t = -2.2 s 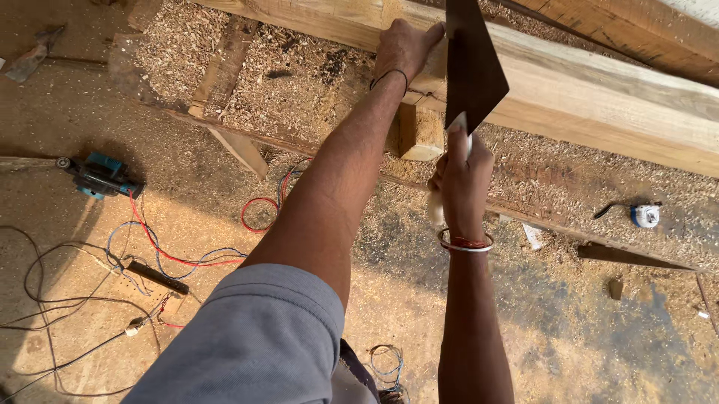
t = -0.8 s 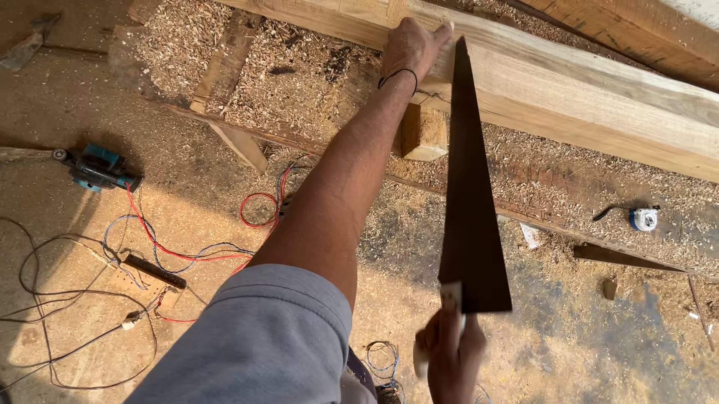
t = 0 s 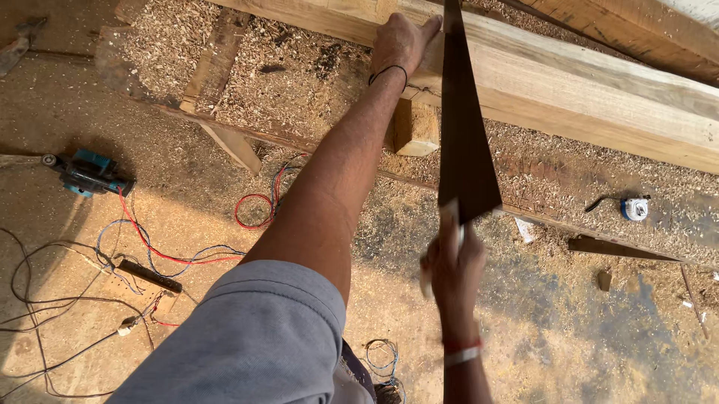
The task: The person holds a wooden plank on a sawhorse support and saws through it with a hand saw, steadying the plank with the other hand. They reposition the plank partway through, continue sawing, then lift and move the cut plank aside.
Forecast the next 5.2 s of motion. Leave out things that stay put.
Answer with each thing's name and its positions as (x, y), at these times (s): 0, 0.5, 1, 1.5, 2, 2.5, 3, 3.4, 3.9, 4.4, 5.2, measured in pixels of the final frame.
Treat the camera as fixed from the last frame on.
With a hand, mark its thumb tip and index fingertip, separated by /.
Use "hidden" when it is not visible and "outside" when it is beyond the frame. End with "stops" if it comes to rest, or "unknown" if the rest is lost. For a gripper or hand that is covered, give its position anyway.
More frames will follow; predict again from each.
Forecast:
hand saw with white handle: (465, 151) (451, 228) (479, 188) (486, 237) (469, 198) (463, 129) (466, 86) (470, 151) (474, 207) (470, 232) (465, 100)
left hand: (437, 20)/(419, 47) (434, 19)/(417, 45) (437, 30)/(417, 64) (433, 14)/(417, 43) (432, 17)/(418, 46) (434, 17)/(417, 48) (435, 16)/(417, 42) stops
right hand: (452, 216)/(435, 221) (427, 302)/(419, 305) (465, 262)/(461, 244) (469, 311)/(456, 293) (453, 272)/(438, 263) (445, 201)/(436, 187) (450, 145)/(432, 159) (451, 218)/(439, 217) (456, 282)/(453, 262) (453, 312)/(453, 289) (449, 162)/(436, 170)

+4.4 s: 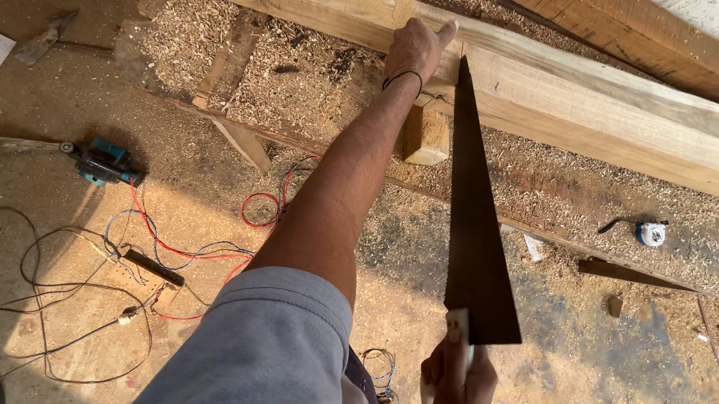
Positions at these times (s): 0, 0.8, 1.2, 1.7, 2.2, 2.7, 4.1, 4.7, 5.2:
hand saw with white handle: (476, 247) (479, 112) (470, 235) (462, 236) (463, 206) (471, 137) (484, 88) (489, 85) (488, 119)
left hand: (454, 22)/(435, 50) (454, 20)/(431, 49) (452, 20)/(435, 48) (455, 23)/(435, 49) (456, 18)/(432, 34) (453, 21)/(432, 41) (455, 19)/(433, 49) (452, 19)/(432, 46) (451, 23)/(432, 55)
right hand: (453, 329)/(455, 305) (459, 174)/(445, 181) (444, 310)/(439, 294) (435, 316)/(433, 304) (434, 278)/(441, 263) (445, 206)/(438, 200) (465, 148)/(447, 152) (473, 138)/(453, 160) (471, 184)/(451, 198)

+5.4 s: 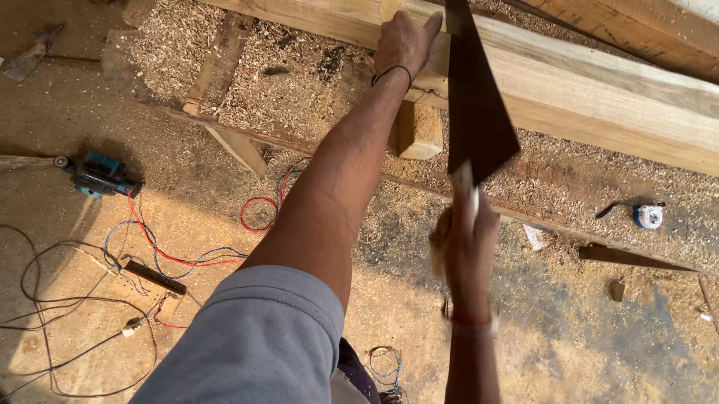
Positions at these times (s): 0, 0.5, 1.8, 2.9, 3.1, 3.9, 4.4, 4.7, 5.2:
hand saw with white handle: (477, 118) (478, 72) (473, 171) (471, 108) (475, 233) (472, 108) (469, 165) (452, 183) (500, 225)
right hand: (462, 186)/(441, 211) (465, 130)/(448, 153) (456, 243)/(437, 250) (451, 175)/(443, 165) (461, 315)/(446, 308) (458, 171)/(440, 188) (453, 236)/(449, 218) (429, 251)/(436, 226) (500, 338)/(482, 310)

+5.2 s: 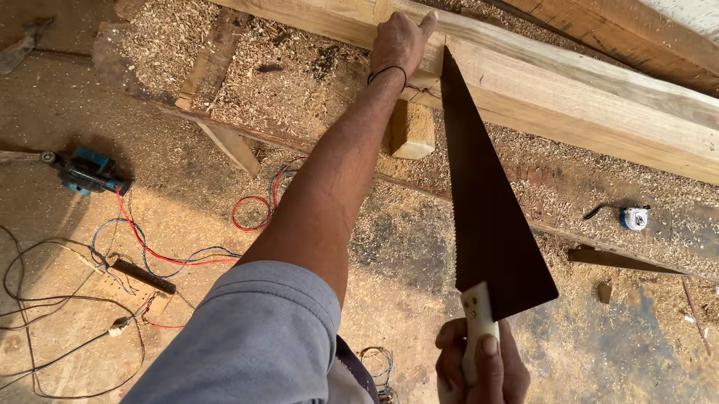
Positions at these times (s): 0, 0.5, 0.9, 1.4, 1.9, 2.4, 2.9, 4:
hand saw with white handle: (490, 224) (474, 177) (472, 74) (466, 117) (475, 185) (466, 227) (449, 229) (444, 221)
right hand: (489, 336)/(472, 309) (462, 255)/(437, 266) (458, 137)/(441, 156) (448, 186)/(439, 187) (463, 267)/(446, 270) (449, 305)/(439, 292) (431, 303)/(414, 310) (422, 299)/(411, 307)

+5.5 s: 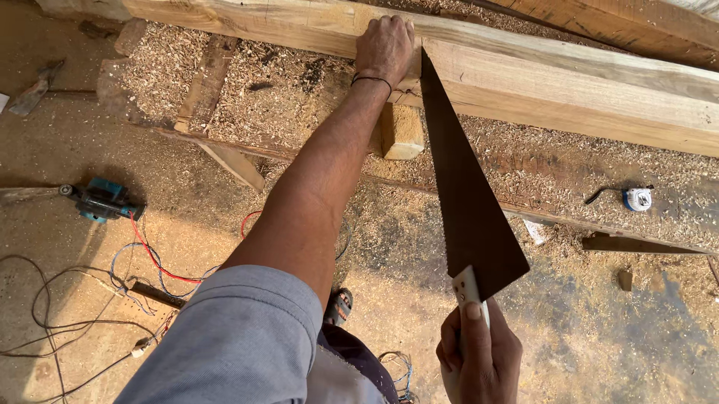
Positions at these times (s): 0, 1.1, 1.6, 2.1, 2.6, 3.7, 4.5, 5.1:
hand saw with white handle: (472, 211) (457, 160) (448, 102) (448, 79) (462, 213) (448, 102) (467, 224) (455, 232)
right hand: (479, 305)/(451, 305) (451, 236)/(429, 248) (442, 167)/(426, 184) (442, 144)/(430, 162) (455, 292)/(439, 311) (438, 164)/(431, 168) (462, 310)/(447, 302) (444, 309)/(434, 296)

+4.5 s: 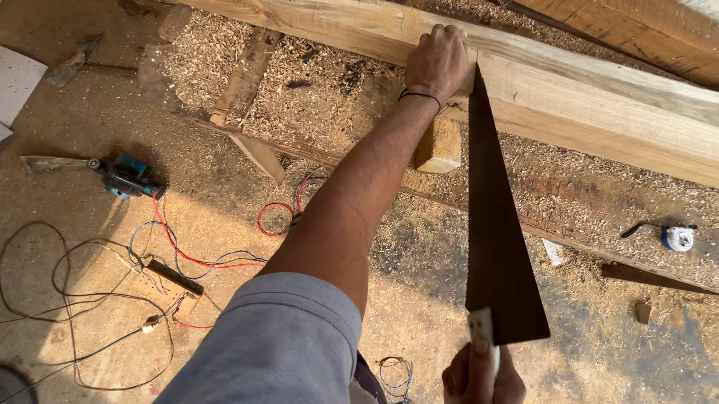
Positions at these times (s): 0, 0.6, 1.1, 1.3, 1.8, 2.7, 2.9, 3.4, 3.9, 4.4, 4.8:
hand saw with white handle: (499, 249) (483, 254) (472, 219) (480, 234) (503, 165) (495, 179) (504, 228) (492, 241) (484, 196) (483, 169) (486, 240)
left hand: (462, 37)/(450, 37) (461, 42)/(448, 39) (462, 27)/(450, 36) (462, 28)/(448, 37) (464, 30)/(449, 35) (466, 27)/(456, 33) stops
right hand: (484, 338)/(469, 327) (464, 333)/(454, 318) (448, 291)/(448, 271) (459, 310)/(450, 303) (493, 237)/(477, 217) (474, 250)/(466, 231) (492, 317)/(475, 307) (474, 323)/(464, 302) (461, 267)/(463, 240) (464, 229)/(454, 220) (471, 314)/(460, 304)

